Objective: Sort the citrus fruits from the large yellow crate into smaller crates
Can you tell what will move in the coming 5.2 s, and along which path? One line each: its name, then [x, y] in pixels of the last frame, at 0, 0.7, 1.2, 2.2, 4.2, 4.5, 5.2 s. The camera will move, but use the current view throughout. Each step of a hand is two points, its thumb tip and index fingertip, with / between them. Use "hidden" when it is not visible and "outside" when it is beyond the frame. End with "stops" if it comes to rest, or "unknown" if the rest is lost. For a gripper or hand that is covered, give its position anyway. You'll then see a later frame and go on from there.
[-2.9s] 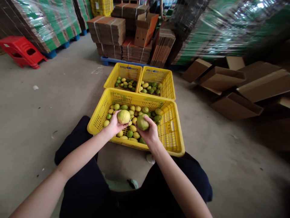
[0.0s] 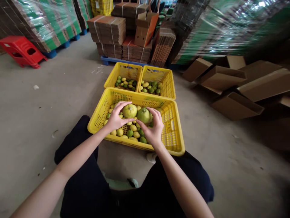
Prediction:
yellow-green citrus fruit: [130, 111] [125, 117] [124, 115] [124, 112] hidden hidden hidden
large light green citrus fruit: [144, 116] [143, 123] [146, 119] [139, 115] [150, 136] [150, 139] [144, 149]
left hand: [134, 120]/[132, 104] [126, 107]/[130, 109] [121, 108]/[128, 108] [121, 105]/[123, 104] [116, 133]/[115, 138] [117, 132]/[115, 135] [118, 131]/[115, 134]
right hand: [138, 120]/[145, 110] [144, 113]/[140, 113] [151, 111]/[142, 108] [144, 107]/[143, 106] [154, 129]/[153, 128] [153, 132]/[151, 131] [147, 144]/[142, 142]

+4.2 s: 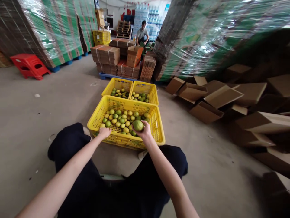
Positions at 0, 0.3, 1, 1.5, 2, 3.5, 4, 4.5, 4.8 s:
large light green citrus fruit: [138, 126] [138, 129] [134, 139] [142, 89] hidden hidden hidden hidden hidden
dark green citrus fruit: hidden hidden hidden hidden hidden [140, 115] [143, 114] [140, 112] [137, 109]
large yellow lemon: hidden hidden hidden hidden hidden hidden [121, 114] [120, 114] [122, 106]
right hand: [140, 121]/[139, 120] [140, 124]/[139, 123] [136, 134]/[133, 134] [148, 96]/[146, 96] [141, 123]/[142, 122] [139, 111]/[140, 113] [141, 112]/[142, 113] [137, 110]/[139, 111] [135, 108]/[137, 107]

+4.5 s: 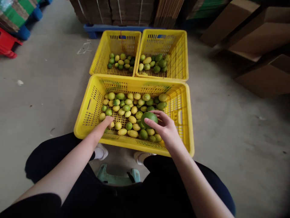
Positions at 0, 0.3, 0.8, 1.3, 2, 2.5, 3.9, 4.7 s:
dark green citrus fruit: [149, 120] [143, 119] [147, 115] [141, 110] [132, 106] [135, 109] [134, 110] [122, 119]
large yellow lemon: [111, 125] [105, 121] hidden [58, 129] [62, 131] [47, 144] [78, 116] [76, 134]
left hand: [115, 131]/[115, 123] [113, 118]/[113, 110] [100, 116]/[112, 90] [85, 90]/[105, 87] [96, 100]/[113, 92] [104, 134]/[100, 94] [97, 91]/[112, 90] [99, 97]/[111, 99]
right hand: [144, 118]/[148, 114] [136, 122]/[142, 109] [140, 118]/[150, 103] [152, 91]/[138, 100] [137, 104]/[137, 99] [122, 123]/[147, 94] [140, 102]/[132, 99] [127, 100]/[118, 103]

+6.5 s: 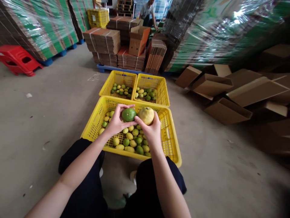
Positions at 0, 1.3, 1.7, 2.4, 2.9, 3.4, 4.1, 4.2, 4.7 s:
dark green citrus fruit: [129, 114] [126, 110] [123, 111] [121, 111] [121, 111] [124, 114] [120, 117] stops
large yellow lemon: [145, 116] [141, 116] [143, 119] [139, 121] [139, 121] [140, 118] [140, 122] [141, 122] [139, 125]
left hand: [138, 125]/[129, 109] [121, 106]/[126, 105] [127, 110]/[128, 109] [123, 105]/[126, 109] [122, 105]/[125, 109] [121, 108]/[126, 108] [121, 107]/[123, 109] [120, 109]/[120, 110] [119, 108]/[120, 110]
right hand: [136, 116]/[144, 114] [141, 115]/[142, 114] [140, 112]/[139, 113] [136, 115]/[135, 116] [135, 116]/[135, 115] [144, 114]/[143, 114] [144, 112]/[139, 114] [144, 113]/[141, 114] [141, 115]/[137, 116]

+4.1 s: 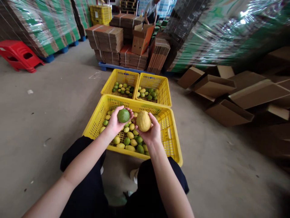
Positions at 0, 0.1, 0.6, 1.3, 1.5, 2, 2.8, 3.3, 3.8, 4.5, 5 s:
dark green citrus fruit: [124, 116] [123, 116] [123, 117] [122, 115] [121, 114] [125, 115] [129, 114] [131, 114] [136, 111] [136, 114] [135, 114]
large yellow lemon: [144, 121] [144, 122] [142, 124] [141, 123] [142, 124] [145, 126] [144, 123] [143, 122] [150, 117] stops
left hand: [125, 106]/[126, 108] [123, 107]/[124, 109] [123, 107]/[123, 109] [119, 108]/[121, 108] [120, 105]/[122, 106] [124, 106]/[124, 108] [126, 109]/[132, 109] [129, 107]/[136, 110] [139, 120]/[133, 104] [139, 121]/[135, 108] [139, 122]/[139, 110]
right hand: [148, 112]/[143, 114] [148, 113]/[145, 114] [144, 115]/[141, 116] [144, 117]/[142, 115] [146, 114]/[143, 114] [148, 116]/[145, 118] [147, 117]/[143, 115] [145, 116]/[141, 116] [143, 120]/[153, 111] [144, 120]/[151, 112] [145, 121]/[148, 111]

